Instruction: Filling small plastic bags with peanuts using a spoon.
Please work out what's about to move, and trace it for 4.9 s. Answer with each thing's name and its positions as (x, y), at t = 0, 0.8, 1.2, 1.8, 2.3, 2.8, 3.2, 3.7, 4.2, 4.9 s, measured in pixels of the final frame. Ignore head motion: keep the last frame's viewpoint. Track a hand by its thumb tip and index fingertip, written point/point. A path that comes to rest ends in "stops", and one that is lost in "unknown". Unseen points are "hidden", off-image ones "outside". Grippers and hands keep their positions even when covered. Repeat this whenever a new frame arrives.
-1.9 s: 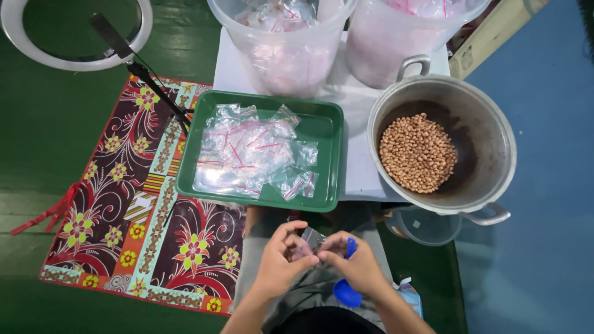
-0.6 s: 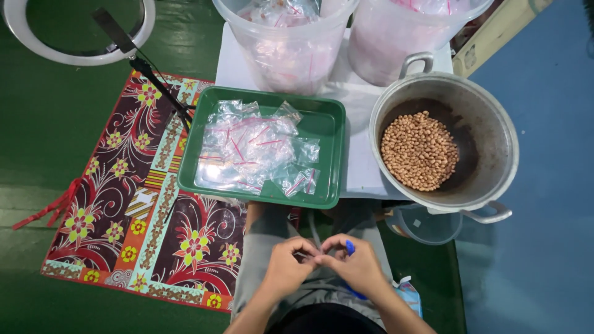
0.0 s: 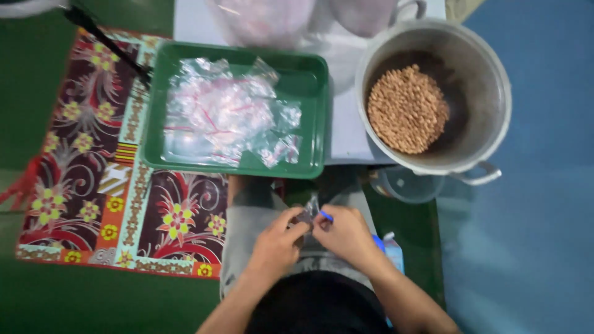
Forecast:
blue plastic spoon: (357, 233) (488, 124) (420, 122) (421, 126) (400, 136) (295, 168) (386, 206) (338, 224) (334, 223) (340, 218)
small clear zip bag: (309, 212) (289, 201) (288, 208) (288, 210) (257, 158) (264, 154) (265, 152) (301, 238) (298, 229) (301, 227)
left hand: (299, 237)/(307, 221) (275, 221)/(275, 213) (274, 226)/(276, 219) (275, 227)/(277, 219) (253, 163)/(244, 158) (266, 158)/(246, 147) (266, 168)/(261, 161) (294, 235)/(297, 221) (292, 229)/(290, 212) (296, 229)/(298, 221)
right hand: (318, 229)/(320, 226) (535, 168)/(521, 142) (430, 141)/(429, 130) (438, 145)/(433, 135) (454, 164)/(435, 148) (320, 212)/(316, 195) (440, 261)/(406, 228) (312, 231)/(308, 226) (308, 240)/(306, 222) (312, 229)/(310, 219)

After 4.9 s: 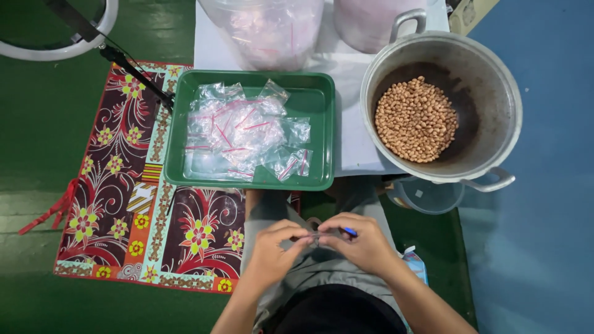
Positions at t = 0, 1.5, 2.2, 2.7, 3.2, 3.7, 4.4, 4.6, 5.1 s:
blue plastic spoon: (351, 232) (377, 241) (405, 202) (339, 37) (391, 257) (392, 267) (354, 267) (353, 265) (373, 258)
small clear zip bag: (313, 241) (331, 226) (516, 131) hidden hidden hidden hidden hidden hidden
small clear zip bag: hidden hidden hidden hidden hidden hidden (312, 246) (322, 263) (342, 256)
left hand: (308, 242)/(310, 235) (317, 250)/(310, 220) (289, 224)/(294, 218) (306, 241)/(308, 235) (234, 192)/(232, 185) (211, 154)/(204, 156) (306, 261)/(311, 255) (323, 264)/(327, 255) (328, 253)/(333, 251)
right hand: (324, 242)/(321, 233) (345, 224)/(343, 221) (483, 167)/(478, 171) (329, 66)/outside (341, 269)/(339, 247) (341, 272)/(342, 249) (321, 277)/(322, 232) (329, 271)/(325, 256) (346, 263)/(352, 246)

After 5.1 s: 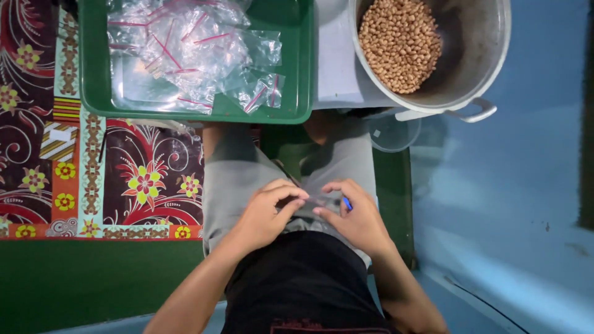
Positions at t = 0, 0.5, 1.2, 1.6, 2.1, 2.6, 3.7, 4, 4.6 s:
blue plastic spoon: (347, 204) (329, 194) (358, 203) (362, 208) (481, 69) (418, 76) (426, 79) (430, 79) (366, 92)
small clear zip bag: (316, 203) (298, 178) (304, 183) (309, 199) (279, 146) (277, 156) (278, 148) (276, 146) (265, 97)
left hand: (302, 201)/(307, 199) (299, 203)/(294, 198) (287, 207)/(299, 198) (293, 215)/(302, 204) (267, 172)/(266, 163) (267, 180)/(266, 168) (273, 163)/(270, 158) (270, 158)/(268, 157) (260, 101)/(244, 94)
right hand: (319, 210)/(326, 193) (293, 205)/(304, 193) (313, 200)/(320, 196) (327, 204)/(319, 198) (525, 111)/(509, 90) (426, 105)/(430, 88) (440, 100)/(437, 91) (454, 101)/(446, 94) (406, 129)/(396, 111)

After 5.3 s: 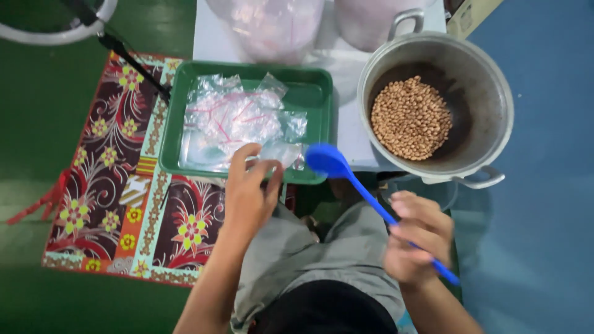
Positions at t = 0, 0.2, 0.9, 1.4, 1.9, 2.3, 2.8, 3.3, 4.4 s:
blue plastic spoon: (371, 201) (384, 227) (365, 236) (354, 224) (514, 122) (361, 186) (383, 255) (369, 251) (351, 251)
small clear zip bag: (281, 156) (311, 194) (318, 236) (319, 233) outside hidden hidden hidden hidden
small clear zip bag: hidden hidden hidden hidden hidden hidden hidden (245, 121) (311, 220)
left hand: (282, 168)/(276, 165) (297, 207)/(295, 201) (316, 240)/(316, 227) (312, 235)/(312, 225) (310, 249)/(313, 242) (302, 253)/(305, 245) (238, 144)/(234, 130) (244, 123)/(244, 119) (322, 243)/(319, 239)
right hand: (417, 255)/(390, 224) (360, 229)/(355, 207) (327, 238)/(325, 234) (333, 231)/(331, 227) (559, 103)/(587, 87) (306, 182)/(308, 150) (342, 253)/(347, 253) (333, 250)/(328, 240) (330, 240)/(327, 233)

